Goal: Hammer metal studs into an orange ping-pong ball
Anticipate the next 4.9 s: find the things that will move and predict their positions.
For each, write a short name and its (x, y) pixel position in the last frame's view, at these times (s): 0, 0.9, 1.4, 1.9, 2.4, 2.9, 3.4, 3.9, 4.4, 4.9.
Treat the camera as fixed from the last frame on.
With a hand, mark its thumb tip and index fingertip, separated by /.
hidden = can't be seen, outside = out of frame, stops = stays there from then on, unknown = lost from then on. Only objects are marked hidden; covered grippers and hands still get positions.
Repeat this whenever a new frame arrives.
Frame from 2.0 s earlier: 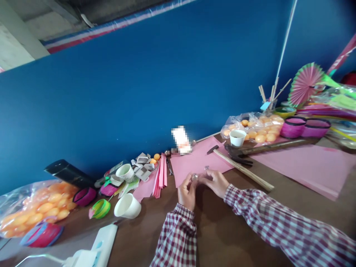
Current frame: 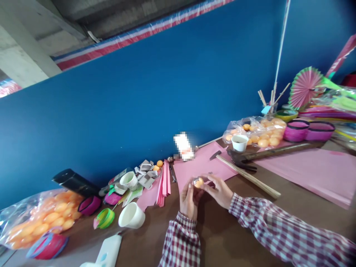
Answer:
right hand: (202, 185)/(198, 178) (217, 168)/(213, 167) (214, 171)/(214, 174) (206, 180)/(205, 183) (203, 183)/(204, 186) (202, 184)/(203, 183) (202, 184)/(201, 185) (202, 184)/(198, 184) (202, 185)/(198, 185) (202, 185)/(202, 187)

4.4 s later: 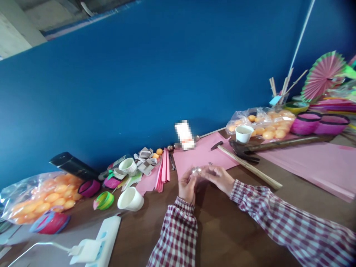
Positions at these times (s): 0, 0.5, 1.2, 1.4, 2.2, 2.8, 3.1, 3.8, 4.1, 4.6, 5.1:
orange ping-pong ball with metal studs: (196, 172) (197, 172) (197, 171) (197, 171) (197, 171) (196, 172) (196, 172) (197, 171) (196, 172) (189, 170) (188, 171)
left hand: (197, 174)/(194, 165) (197, 174)/(194, 165) (196, 173)/(194, 166) (197, 173)/(194, 166) (197, 174)/(193, 165) (197, 174)/(193, 165) (198, 174)/(194, 166) (197, 174)/(194, 166) (198, 175)/(194, 166) (187, 170)/(189, 167) (182, 170)/(185, 166)
right hand: (202, 173)/(198, 174) (202, 174)/(202, 175) (202, 173)/(201, 174) (202, 173)/(201, 175) (202, 173)/(201, 176) (202, 174)/(202, 172) (201, 174)/(199, 170) (201, 172)/(199, 169) (201, 173)/(200, 169) (217, 159)/(213, 156) (224, 156)/(218, 150)

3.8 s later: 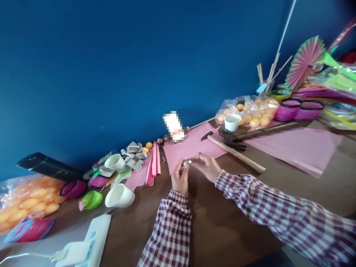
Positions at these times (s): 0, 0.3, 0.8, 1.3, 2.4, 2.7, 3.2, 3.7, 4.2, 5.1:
orange ping-pong ball with metal studs: (187, 162) (186, 163) (179, 162) (178, 163) (171, 163) (173, 163) stops
small hammer with light wooden handle: (233, 152) (233, 152) (233, 152) (231, 149) (220, 154) (215, 162) (215, 166) stops
left hand: (187, 165)/(184, 157) (188, 166)/(184, 157) (177, 162)/(179, 159) (172, 162)/(175, 158) (171, 163)/(167, 158) (174, 163)/(170, 159) (174, 163)/(172, 159) (170, 163)/(172, 161) (170, 163)/(170, 159) (171, 163)/(173, 162)
right hand: (191, 163)/(189, 160) (191, 163)/(189, 160) (206, 148)/(203, 146) (213, 146)/(207, 140) (208, 151)/(201, 142) (204, 159)/(194, 151) stops

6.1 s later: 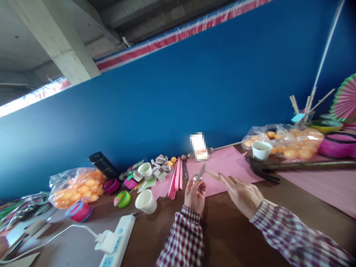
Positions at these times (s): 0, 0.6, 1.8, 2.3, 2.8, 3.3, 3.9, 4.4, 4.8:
orange ping-pong ball with metal studs: (197, 179) (198, 180) (198, 179) (206, 182) (206, 182) (206, 183) (206, 182) (208, 181) (209, 181)
small hammer with light wooden handle: (241, 189) (240, 190) (262, 180) (267, 183) stops
left hand: (197, 180)/(194, 174) (197, 180)/(194, 173) (196, 180)/(195, 178) (204, 182)/(202, 176) (204, 182)/(203, 176) (202, 182)/(202, 177) (203, 182)/(202, 176) stops
right hand: (228, 183)/(220, 172) (227, 184)/(219, 173) (244, 171)/(240, 170) (227, 177)/(224, 177) (230, 175)/(227, 175) (230, 177)/(231, 179) (229, 174)/(229, 177) (216, 184)/(216, 185) (216, 185)/(216, 185)

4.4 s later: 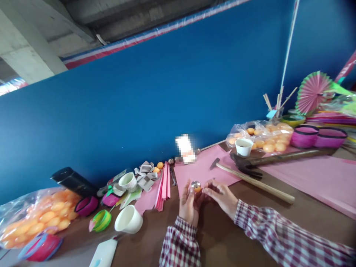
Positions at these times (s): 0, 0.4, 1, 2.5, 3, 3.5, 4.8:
left hand: (193, 188)/(190, 180) (193, 189)/(191, 183) (198, 190)/(193, 180) (200, 192)/(196, 181) stops

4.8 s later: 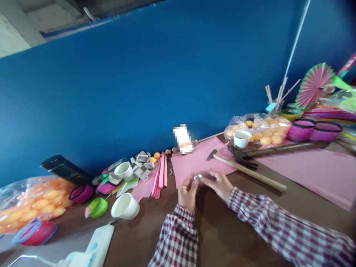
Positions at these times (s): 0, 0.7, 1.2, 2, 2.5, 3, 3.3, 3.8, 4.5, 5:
orange ping-pong ball with metal studs: (197, 178) (197, 179) (186, 176) (184, 177) (183, 176) (180, 174) (184, 175) stops
small hammer with light wooden handle: (247, 171) (247, 171) (247, 171) (226, 175) (225, 177) (229, 176) stops
left hand: (197, 180)/(194, 171) (197, 180)/(195, 171) (189, 178)/(182, 170) (189, 178)/(183, 171) (187, 178)/(183, 170) (183, 176)/(180, 170) (187, 177)/(183, 170) (184, 176)/(181, 168) (183, 177)/(182, 170) (181, 177)/(182, 175)
right hand: (201, 179)/(198, 174) (201, 183)/(199, 177) (230, 161)/(222, 159) (211, 175)/(201, 167) (213, 176)/(201, 165) (214, 173)/(204, 162) (214, 171)/(207, 158) (214, 173)/(204, 162) stops

